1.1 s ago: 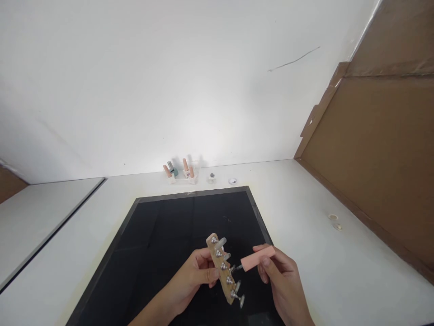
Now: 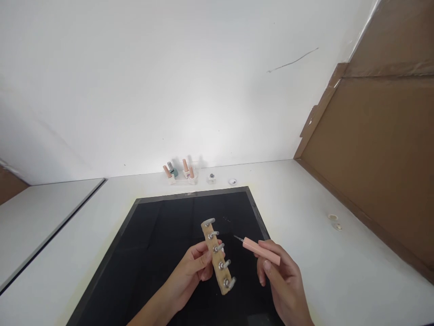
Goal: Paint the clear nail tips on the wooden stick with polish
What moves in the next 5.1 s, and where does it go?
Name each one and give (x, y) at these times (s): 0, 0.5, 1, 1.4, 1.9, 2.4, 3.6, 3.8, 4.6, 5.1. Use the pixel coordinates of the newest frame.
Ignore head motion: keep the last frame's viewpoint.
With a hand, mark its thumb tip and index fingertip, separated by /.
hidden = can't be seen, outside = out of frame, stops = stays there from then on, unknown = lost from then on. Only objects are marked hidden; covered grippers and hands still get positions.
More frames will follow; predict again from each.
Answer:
pink-handled nail polish brush: (260, 251) (255, 258) (256, 255) (256, 255) (256, 258) (258, 255) (256, 256) (257, 254) (254, 264) (256, 267)
right hand: (265, 259)/(257, 244) (262, 263)/(252, 253) (262, 257)/(252, 247) (263, 259)/(253, 250) (262, 260)/(253, 250) (264, 257)/(255, 247) (262, 256)/(252, 249) (263, 255)/(254, 248) (260, 269)/(250, 258) (261, 272)/(251, 260)

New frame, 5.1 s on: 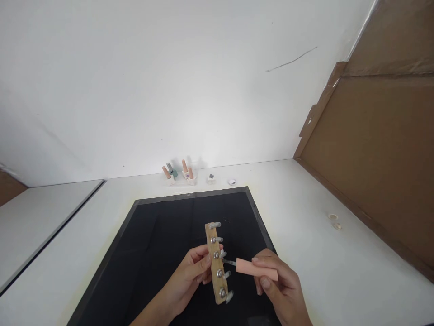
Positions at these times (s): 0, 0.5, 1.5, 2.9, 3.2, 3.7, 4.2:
pink-handled nail polish brush: (255, 270) (255, 270) (254, 275) (265, 271) (275, 269) (222, 228) (223, 225)
left hand: (214, 252)/(226, 250) (216, 252)/(227, 253) (217, 252)/(227, 254) (217, 256)/(225, 256) (215, 254)/(226, 255) (210, 265)/(223, 258) (209, 266)/(225, 261)
right hand: (261, 275)/(250, 263) (262, 277)/(252, 264) (260, 281)/(249, 273) (269, 272)/(261, 265) (278, 266)/(271, 255) (222, 227)/(210, 236) (222, 220)/(218, 231)

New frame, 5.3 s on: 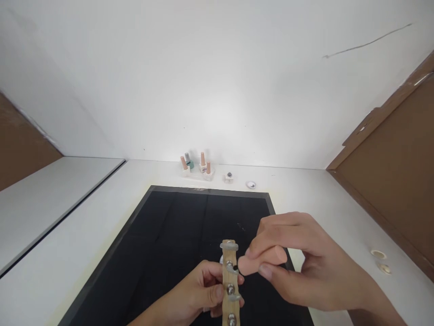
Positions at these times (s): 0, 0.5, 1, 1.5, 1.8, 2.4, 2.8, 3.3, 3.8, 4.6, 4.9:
wooden stick with clear nail tips: (231, 288) (231, 287) (232, 285) (239, 300) (243, 309) (244, 307) (243, 307) (241, 306) (240, 305) (239, 303) (239, 298)
pink-handled nail polish brush: (260, 261) (264, 262) (296, 266) (303, 298) (285, 292) (267, 284) (268, 283) (269, 279) (268, 269) (276, 214) (266, 269)
left hand: (228, 291)/(240, 296) (229, 289)/(240, 294) (231, 284)/(243, 284) (243, 325)/(241, 291) outside/(245, 304) outside/(241, 304) outside/(245, 300) outside/(244, 296) outside/(239, 296) outside/(240, 295) (236, 305)/(240, 283)
right hand: (260, 262)/(252, 274) (260, 261)/(253, 276) (285, 257)/(280, 269) (304, 314)/(277, 317) (290, 306)/(275, 313) (270, 295)/(261, 299) (271, 293)/(261, 298) (271, 286)/(259, 291) (269, 278)/(257, 280) (277, 199)/(270, 212) (269, 282)/(251, 283)

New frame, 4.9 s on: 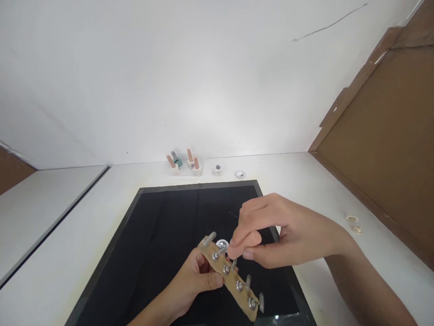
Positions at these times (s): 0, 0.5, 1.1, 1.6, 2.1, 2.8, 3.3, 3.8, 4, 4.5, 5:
pink-handled nail polish brush: (244, 244) (245, 237) (244, 238) (242, 238) (243, 237) (242, 236) (245, 233) (245, 233) (239, 237) (239, 238) (244, 232)
left hand: (225, 281)/(230, 262) (223, 278)/(227, 261) (220, 276)/(226, 262) (221, 274)/(226, 264) (220, 274)/(226, 262) stops
right hand: (247, 253)/(231, 257) (247, 245)/(231, 255) (246, 246)/(231, 254) (245, 244)/(231, 254) (245, 244)/(231, 254) (245, 243)/(235, 253) (246, 241)/(234, 251) (246, 238)/(233, 249) (241, 241)/(229, 251) (243, 243)/(229, 250) (247, 238)/(237, 249)

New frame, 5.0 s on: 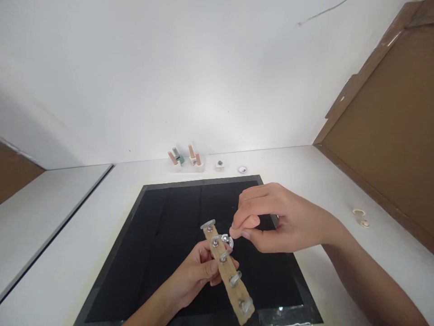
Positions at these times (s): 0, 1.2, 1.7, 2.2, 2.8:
wooden stick with clear nail tips: (226, 267) (269, 260) (269, 249) (265, 240) (266, 243)
pink-handled nail polish brush: (245, 225) (277, 201) (287, 195) (287, 196) (292, 194)
left hand: (221, 263)/(230, 251) (276, 262)/(265, 249) (279, 244)/(272, 238) (261, 239)/(257, 223) (265, 270)/(268, 264)
right hand: (248, 231)/(238, 242) (281, 205)/(268, 197) (292, 193)/(279, 191) (290, 193)/(280, 191) (296, 191)/(285, 191)

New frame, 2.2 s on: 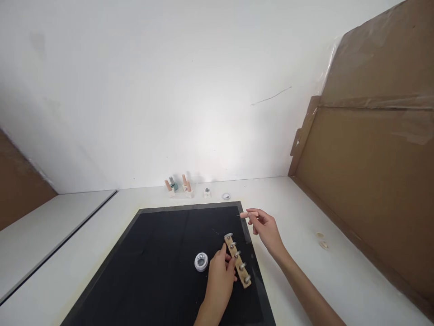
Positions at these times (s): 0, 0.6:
left hand: (232, 257)/(233, 244) (233, 286)/(237, 282)

